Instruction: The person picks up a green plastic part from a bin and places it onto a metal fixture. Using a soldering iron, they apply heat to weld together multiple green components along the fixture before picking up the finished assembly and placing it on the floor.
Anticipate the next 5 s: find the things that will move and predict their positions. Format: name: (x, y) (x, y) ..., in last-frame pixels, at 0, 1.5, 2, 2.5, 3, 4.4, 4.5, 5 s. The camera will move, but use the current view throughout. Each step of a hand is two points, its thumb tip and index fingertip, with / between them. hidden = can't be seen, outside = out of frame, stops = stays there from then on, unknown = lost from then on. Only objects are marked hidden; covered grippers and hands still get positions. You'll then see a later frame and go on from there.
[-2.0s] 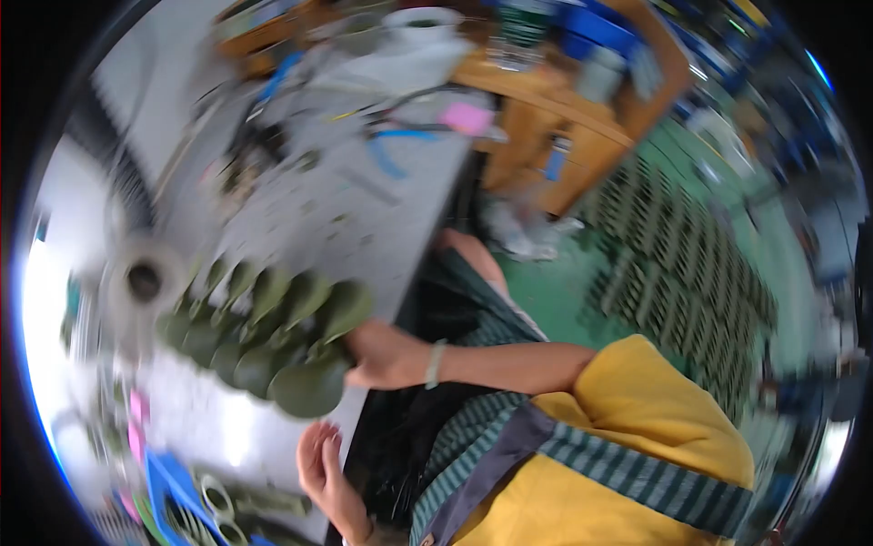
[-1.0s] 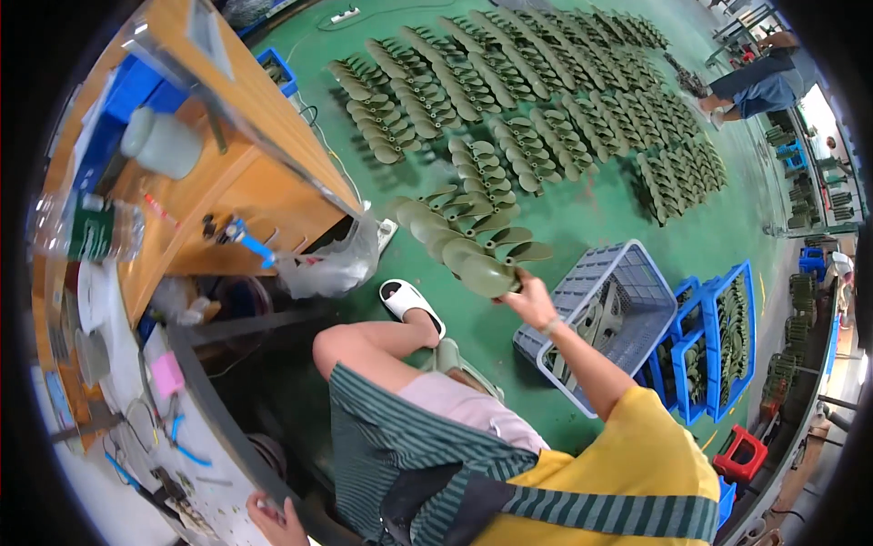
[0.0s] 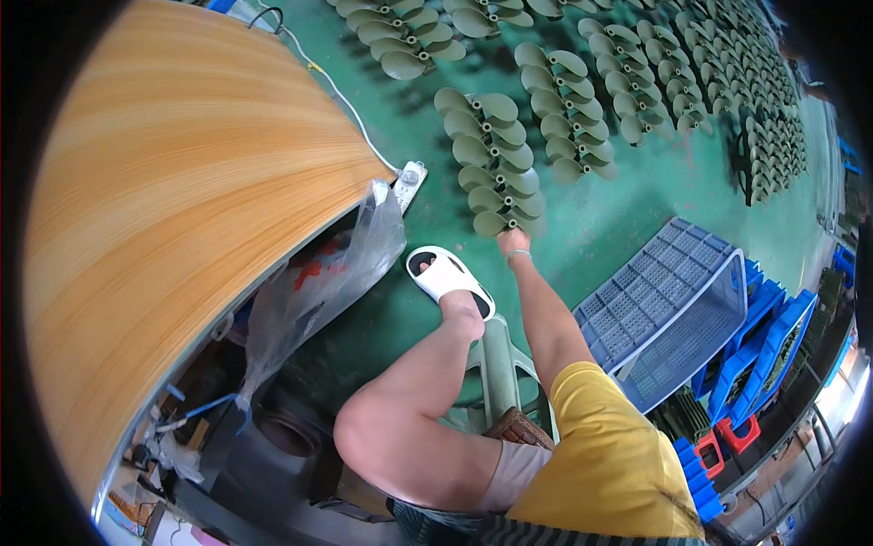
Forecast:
right hand: (497, 235)/(502, 235) outside outside outside outside outside outside outside

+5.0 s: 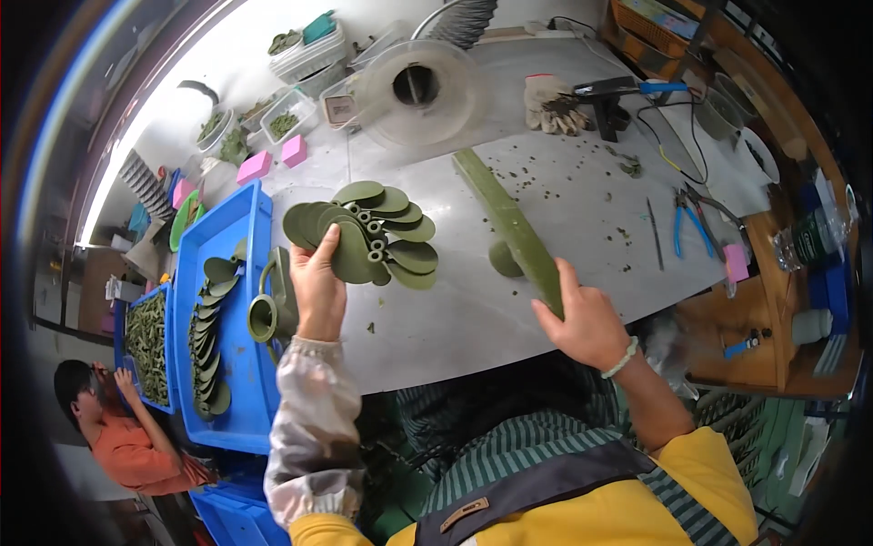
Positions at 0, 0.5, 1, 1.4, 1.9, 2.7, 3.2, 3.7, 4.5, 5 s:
stack of green plastic propellers: (363, 235) (379, 247) stops
green two-blade propeller: hidden hidden hidden (385, 235) (474, 138) stops
blue-handled soldering iron: (645, 87) (645, 87) (644, 85) (649, 81) (686, 141) (617, 193) (576, 181) (569, 178) stops
left hand: (325, 229)/(314, 217) (361, 272)/(342, 266) (364, 317)/(346, 303) (336, 289)/(329, 271) (413, 153)/(415, 139) (405, 140)/(407, 134) stops
right hand: (542, 306)/(561, 260) (530, 311)/(557, 247) (675, 76)/(670, 94) (675, 75)/(665, 77) (722, 146)/(706, 142) (663, 201)/(641, 197) (619, 189)/(601, 183) (613, 186)/(595, 183) stops

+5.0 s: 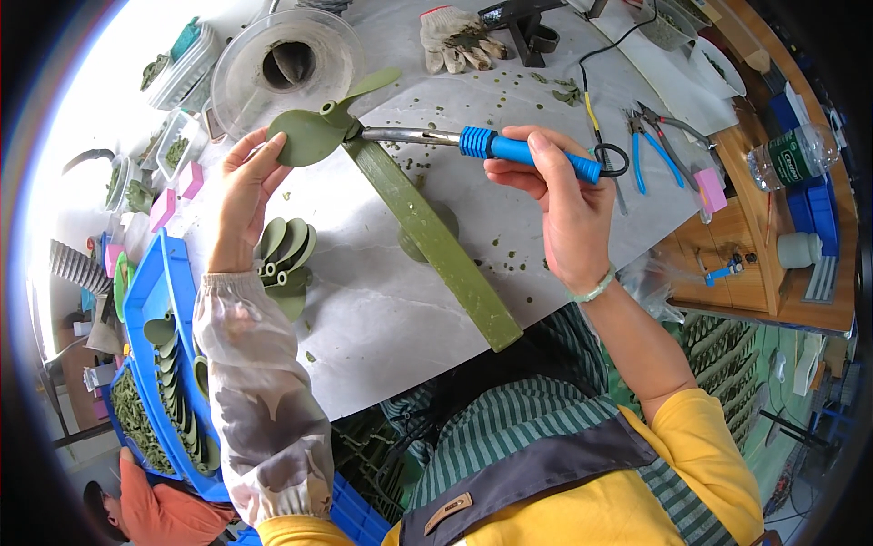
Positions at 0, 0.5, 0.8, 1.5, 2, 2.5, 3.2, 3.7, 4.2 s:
blue-handled soldering iron: (476, 142) (481, 131) (477, 136) (481, 131) (479, 136) (479, 132) (544, 128) (558, 145) (558, 158)
left hand: (278, 140)/(278, 130) (278, 140)/(279, 130) (278, 139)/(279, 130) (278, 141)/(278, 131) (278, 139)/(278, 130) (279, 139)/(280, 131) (281, 137)/(282, 128) (239, 274)/(223, 254) (283, 321)/(274, 310)
right hand: (542, 139)/(515, 138) (547, 127)/(515, 124) (545, 131)/(513, 131) (546, 128)/(513, 124) (547, 129)/(513, 130) (547, 127)/(513, 124) (614, 125)/(581, 120) (633, 140)/(598, 134) (633, 149)/(596, 144)

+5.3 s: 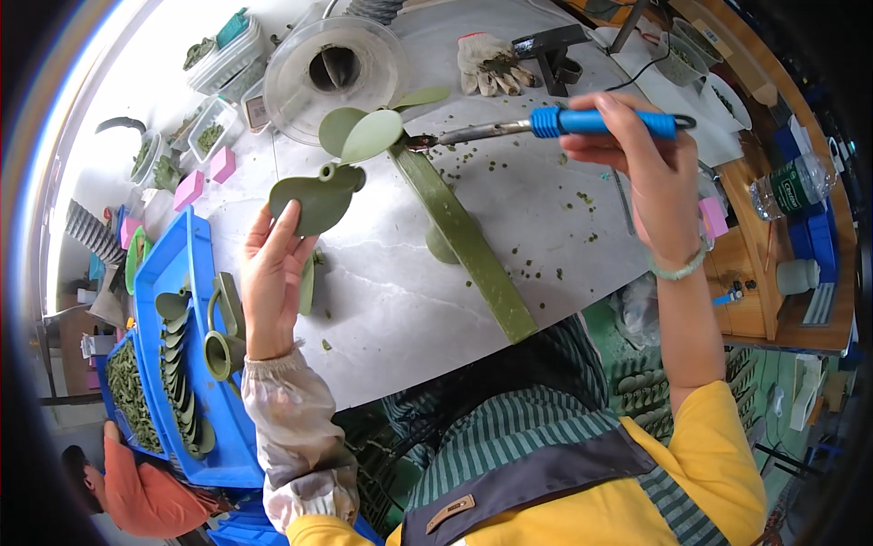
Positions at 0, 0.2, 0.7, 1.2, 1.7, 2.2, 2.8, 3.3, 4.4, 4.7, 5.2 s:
green two-blade propeller: (334, 175) (369, 157) (393, 144) stops
blue-handled soldering iron: (547, 123) (582, 172) (557, 188) (546, 183) (543, 189) (544, 177) stops
left hand: (289, 210)/(291, 193) (318, 187)/(320, 171) (345, 162)/(352, 152) stops
right hand: (615, 103)/(585, 109) (651, 162)/(618, 160) (617, 193)/(591, 189) (602, 188)/(576, 184) (602, 191)/(574, 189) (602, 181)/(574, 177) stops

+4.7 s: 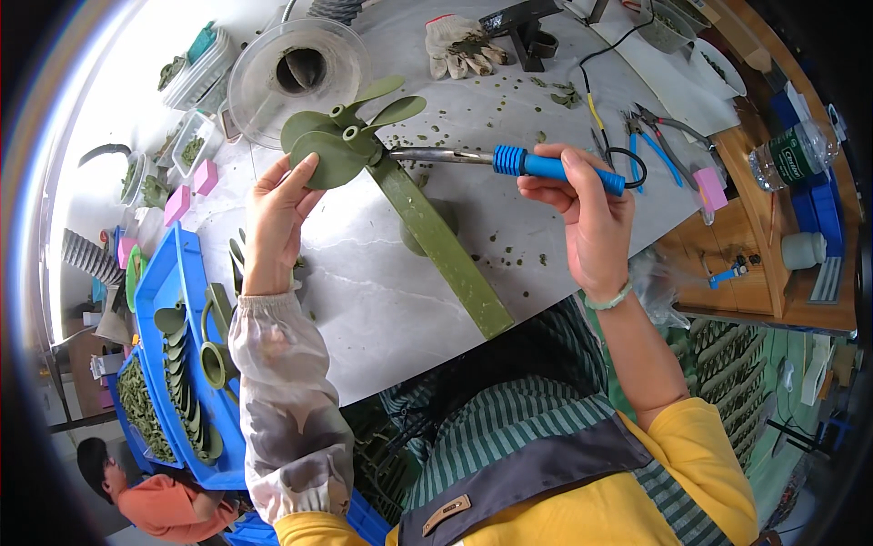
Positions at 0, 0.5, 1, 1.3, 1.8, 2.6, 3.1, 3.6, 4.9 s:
green two-blade propeller: hidden hidden hidden hidden (285, 267) (255, 244) (369, 187) (371, 165) (368, 162)
blue-handled soldering iron: (510, 160) (508, 161) (531, 149) (562, 159) (587, 182) (593, 208) (586, 217) (548, 201) (544, 193)
left hand: (309, 159)/(315, 150) (310, 159)/(314, 151) (313, 158)/(316, 151) (312, 158)/(315, 151) (258, 283)/(244, 287) (253, 290)/(243, 263) (317, 208)/(315, 184) (321, 188)/(323, 173) (320, 184)/(322, 169)
right hand: (574, 154)/(543, 153) (574, 155)/(541, 155) (598, 144)/(565, 143) (632, 153)/(598, 150) (659, 177)/(624, 173) (671, 205)/(635, 197) (658, 215)/(626, 209) (619, 200)/(586, 198) (613, 193)/(580, 189)

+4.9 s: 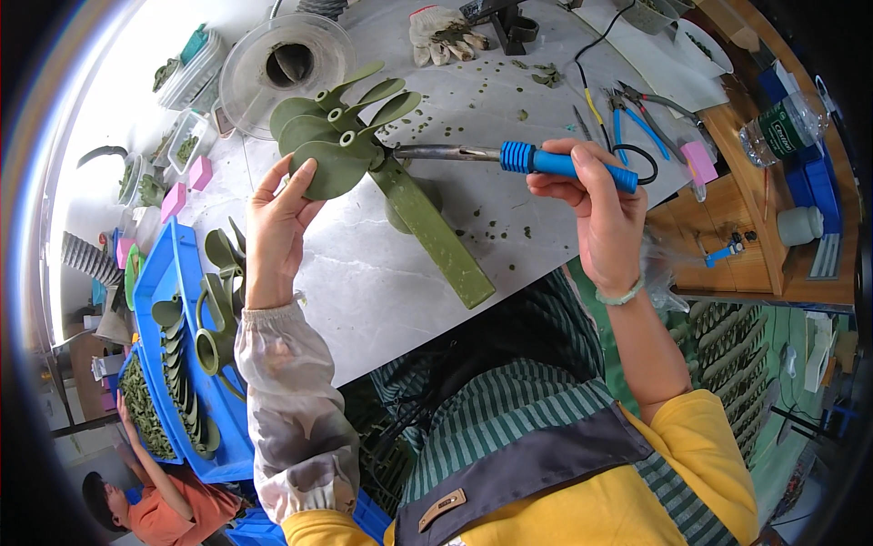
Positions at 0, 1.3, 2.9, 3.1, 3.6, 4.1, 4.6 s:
blue-handled soldering iron: (517, 157) (517, 156) hidden (515, 159) (517, 151) (564, 148) (593, 166)
left hand: (305, 166)/(308, 152) (306, 166)/(308, 152) (307, 166)/(309, 154) (308, 165)/(309, 154) (308, 165)/(310, 154) (310, 162)/(311, 153) (283, 176)/(285, 161)

